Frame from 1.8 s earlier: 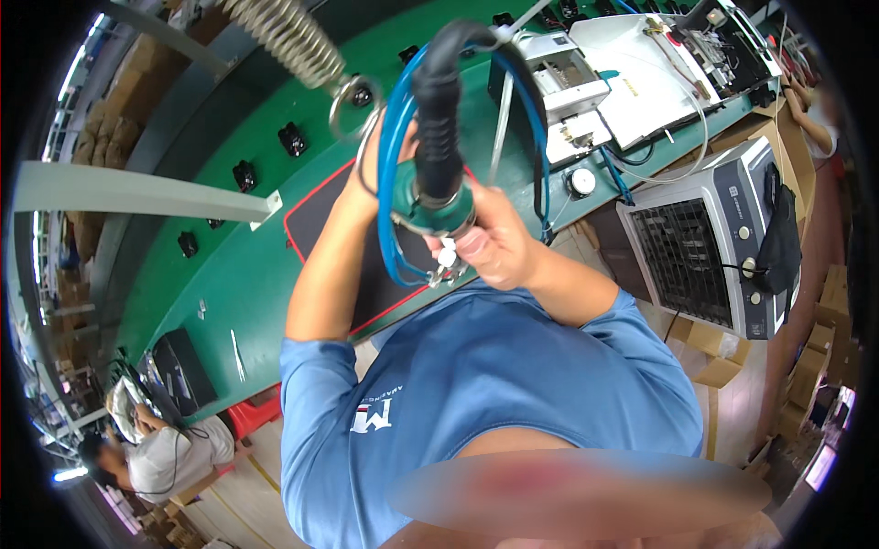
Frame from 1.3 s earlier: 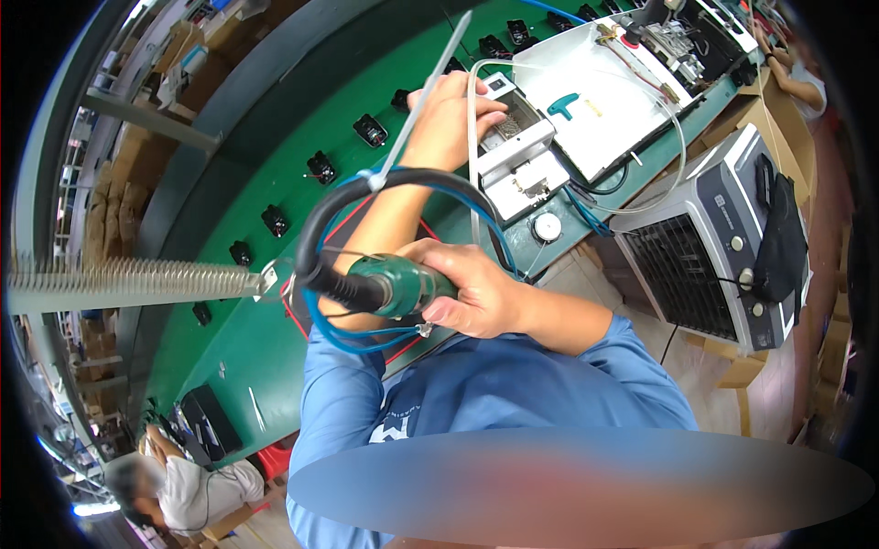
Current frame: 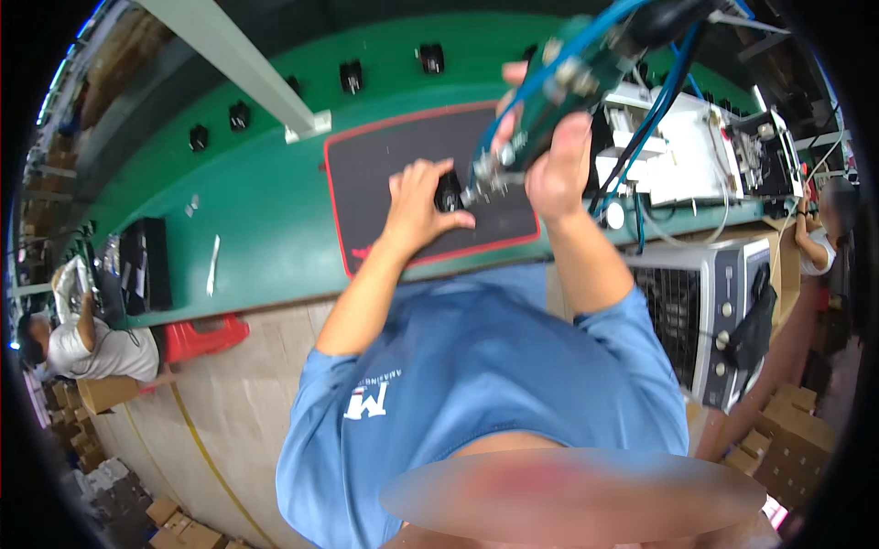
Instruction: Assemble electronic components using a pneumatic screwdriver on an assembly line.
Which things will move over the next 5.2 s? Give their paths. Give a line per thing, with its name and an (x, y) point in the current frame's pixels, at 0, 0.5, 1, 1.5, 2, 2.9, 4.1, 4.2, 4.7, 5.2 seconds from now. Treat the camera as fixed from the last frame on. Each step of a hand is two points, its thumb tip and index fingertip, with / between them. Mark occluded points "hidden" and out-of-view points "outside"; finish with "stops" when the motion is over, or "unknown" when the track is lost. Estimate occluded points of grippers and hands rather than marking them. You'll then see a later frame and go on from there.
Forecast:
green pneumatic screwdriver: (563, 89) (514, 120) (516, 116) (520, 118) (530, 100) (491, 115) (610, 141) (606, 148) (621, 156) (600, 132)
black plastic housing: (448, 192) (444, 202) (445, 203) (445, 202) (443, 201) (445, 206) (458, 77) (454, 56) (445, 58) (445, 58)
black plastic housing: hidden hidden hidden hidden hidden hidden (501, 57) (501, 57) (506, 65) (453, 173)
left hand: (470, 226)/(449, 165) (474, 222)/(458, 168) (474, 220)/(457, 168) (476, 220)/(457, 165) (474, 223)/(455, 168) (478, 225)/(456, 165) (471, 105)/(453, 57) (468, 83)/(449, 41) (510, 84)/(493, 37) (466, 199)/(460, 140)
right hand: (593, 126)/(504, 73) (550, 137)/(474, 87) (555, 134)/(477, 87) (550, 140)/(480, 92) (654, 111)/(491, 25) (515, 135)/(459, 99) (621, 188)/(554, 133) (618, 195)/(555, 144) (635, 196)/(572, 136) (607, 177)/(547, 126)

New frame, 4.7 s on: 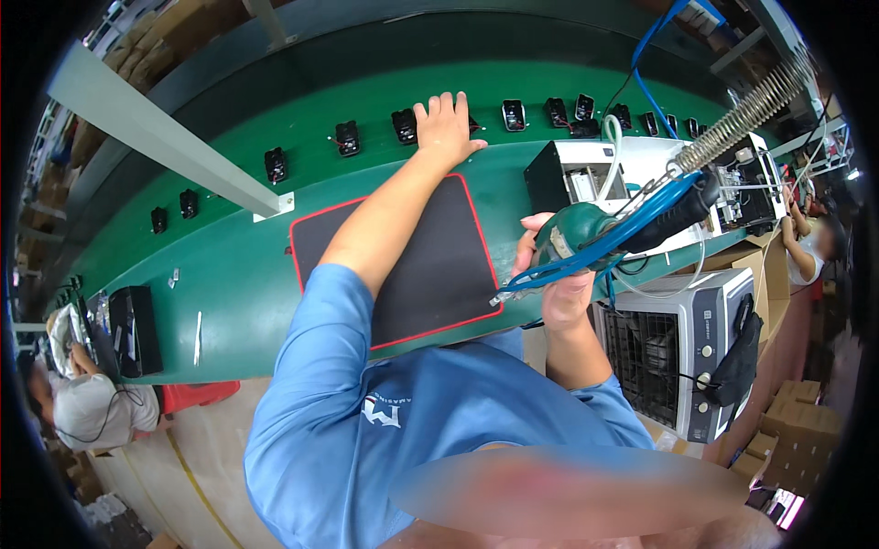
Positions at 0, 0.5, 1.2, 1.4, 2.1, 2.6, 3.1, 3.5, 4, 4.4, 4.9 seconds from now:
green pneumatic screwdriver: (577, 240) (552, 221) (453, 215) (481, 194) (451, 219) (453, 217) (459, 224) (419, 230) (426, 221) (577, 196) (595, 246)
black plastic housing: (470, 125) (415, 254) (405, 289) (403, 285) (401, 291) (399, 291) (398, 291) (399, 297) (396, 300) (405, 255) (422, 123)
left hand: (477, 142)/(457, 93) (433, 273)/(424, 215) (434, 299)/(412, 246) (435, 298)/(413, 246) (436, 298)/(412, 246) (436, 298)/(413, 245) (434, 300)/(414, 247) (436, 302)/(413, 253) (436, 303)/(415, 251) (438, 263)/(417, 204) (429, 143)/(417, 96)
right hand: (587, 291)/(529, 216) (556, 275)/(499, 212) (501, 224)/(411, 159) (614, 204)/(421, 107) (496, 244)/(433, 164) (499, 246)/(449, 156) (565, 255)/(406, 155) (455, 245)/(391, 179) (446, 262)/(415, 181) (627, 263)/(498, 146) (596, 290)/(547, 255)

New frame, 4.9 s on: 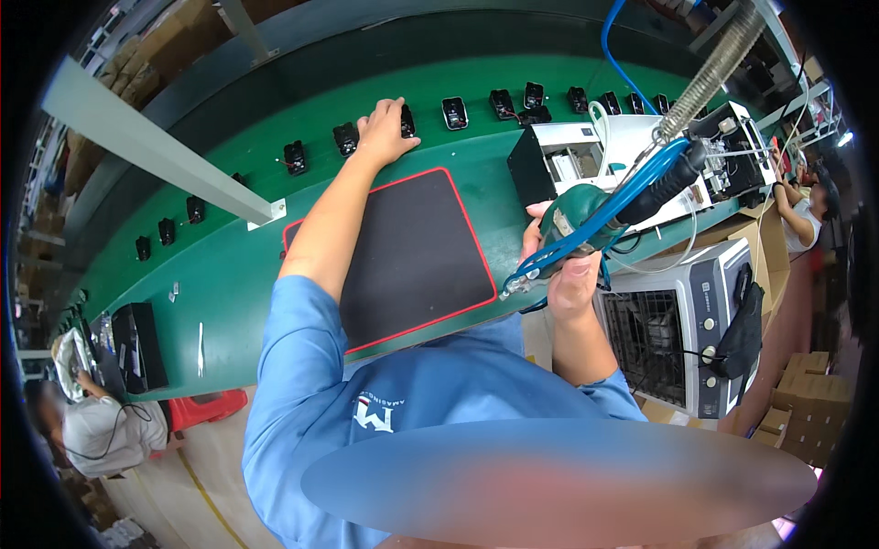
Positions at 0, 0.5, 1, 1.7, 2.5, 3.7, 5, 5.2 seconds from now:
green pneumatic screwdriver: (580, 220) (577, 226) (476, 173) (441, 203) (459, 188) (418, 201) (417, 204) (427, 201)
black plastic housing: (405, 121) (342, 145) stops
black plastic housing: (455, 113) (456, 115) (399, 268) (394, 281) (395, 277) (403, 281) stops
left hand: (415, 142)/(400, 97) (458, 136)/(449, 95) (429, 283)/(403, 230) (436, 285)/(412, 235) stops
right hand: (584, 261)/(534, 234) (584, 271)/(531, 226) (508, 199)/(431, 151) (480, 222)/(412, 167) (532, 197)/(419, 130) (451, 214)/(390, 167) (438, 223)/(396, 170) (441, 222)/(407, 180)

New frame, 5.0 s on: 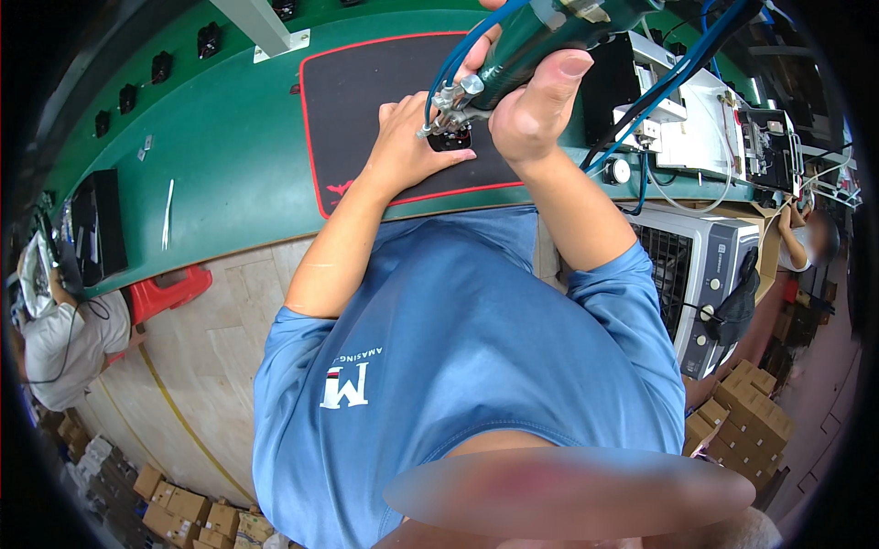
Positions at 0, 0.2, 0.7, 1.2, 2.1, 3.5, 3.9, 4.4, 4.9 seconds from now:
green pneumatic screwdriver: (533, 38) (530, 45) (657, 18) (648, 111) (655, 114) (553, 48) (550, 26) (531, 37) (732, 82)
black plastic housing: (449, 135) (449, 135) (451, 129) outside outside stops
black plastic housing: hidden hidden hidden outside (471, 61) (458, 130) (458, 132) (456, 133) (488, 80)
left hand: (469, 158)/(455, 101) (470, 159)/(456, 101) (462, 155)/(453, 95) (481, 18)/outside (477, 86)/(479, 30) (473, 154)/(461, 101) (474, 156)/(466, 91) (475, 158)/(465, 90) (488, 114)/(489, 48)
right hand: (574, 61)/(502, 2) (553, 68)/(502, 20) (765, 74)/outside (657, 156)/(593, 82) (664, 152)/(602, 97) (582, 80)/(529, 19) (608, 52)/(508, 12) (548, 65)/(485, 46) (797, 151)/(680, 10)

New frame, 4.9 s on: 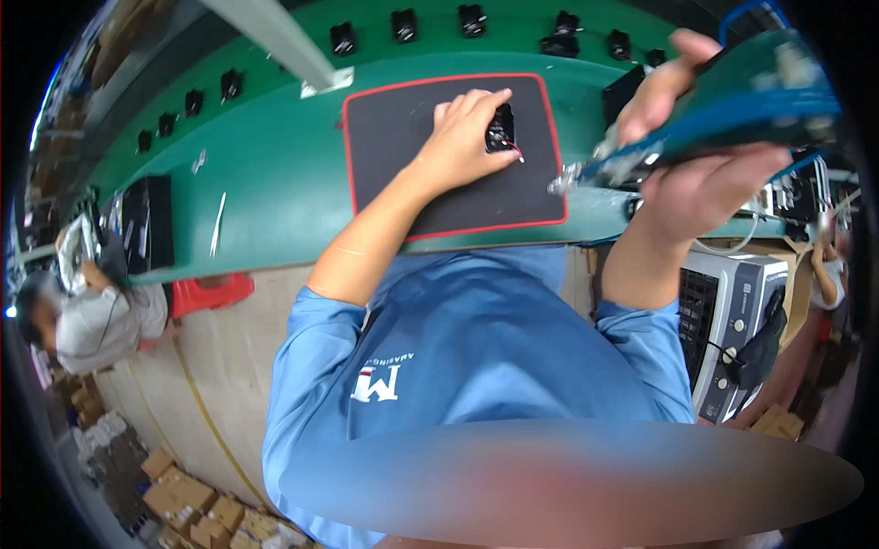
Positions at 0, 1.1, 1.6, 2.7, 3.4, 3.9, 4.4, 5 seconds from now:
green pneumatic screwdriver: (721, 110) (670, 175) (649, 153) (642, 107) (537, 94) (540, 94) (550, 72) (515, 86)
black plastic housing: (500, 128) (509, 9) stops
black plastic housing: (559, 45) (539, 60) (251, 178) (259, 171) stops
black plastic housing: (566, 23) (566, 23) (566, 23) (472, 135) (451, 175) stops
left hand: (511, 156)/(508, 91) (532, 79)/(532, 34) (254, 168)/(223, 164) (472, 176)/(459, 112) (486, 198)/(466, 141) (486, 196)/(467, 140) (483, 198)/(465, 140) (485, 200)/(469, 134)
right hand: (788, 175)/(669, 40) (675, 219)/(629, 143) (665, 199)/(595, 128) (648, 153)/(584, 88) (576, 117)/(499, 52) (570, 124)/(505, 63) (666, 107)/(502, 22) (552, 108)/(477, 59)

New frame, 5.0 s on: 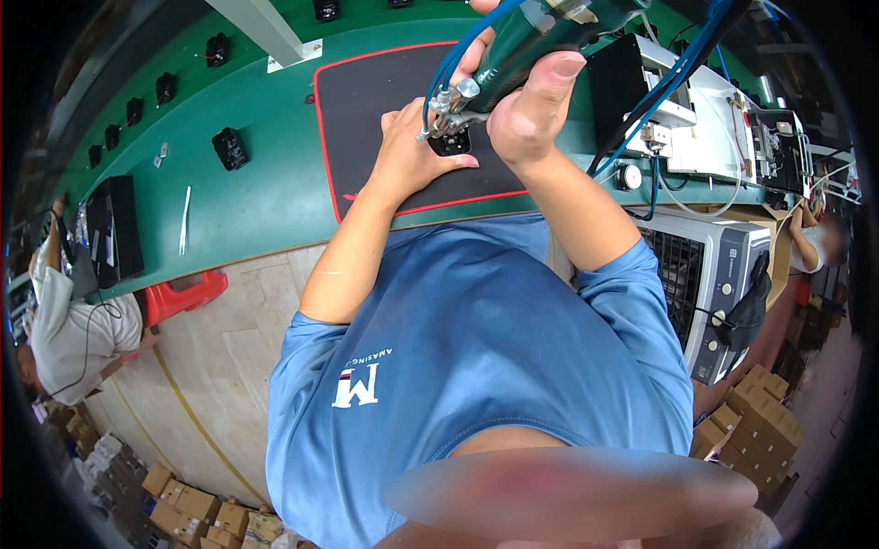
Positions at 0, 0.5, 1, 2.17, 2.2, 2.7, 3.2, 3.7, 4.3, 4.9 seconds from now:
green pneumatic screwdriver: (525, 44) (519, 47) (719, 71) (662, 93) (658, 79) (563, 58) (566, 59) (626, 46) (534, 50) (588, 37)
black plastic housing: (449, 139) (450, 142) (475, 110) outside outside hidden hidden hidden hidden hidden
black plastic housing: (613, 6) (613, 6) (613, 6) (513, 70) (501, 87) (457, 141) stops
left hand: (473, 168)/(456, 99) (476, 168)/(460, 98) (474, 146)/(459, 86) (494, 102)/(490, 44) (483, 123)/(475, 63) (475, 167)/(463, 109) stops
right hand: (570, 66)/(479, 17) (563, 86)/(465, 25) (755, 141)/(620, 19) (669, 138)/(602, 80) (664, 126)/(594, 60) (621, 76)/(519, 16) (608, 94)/(519, 21) (738, 105)/outside (618, 87)/(497, 15) (733, 71)/outside

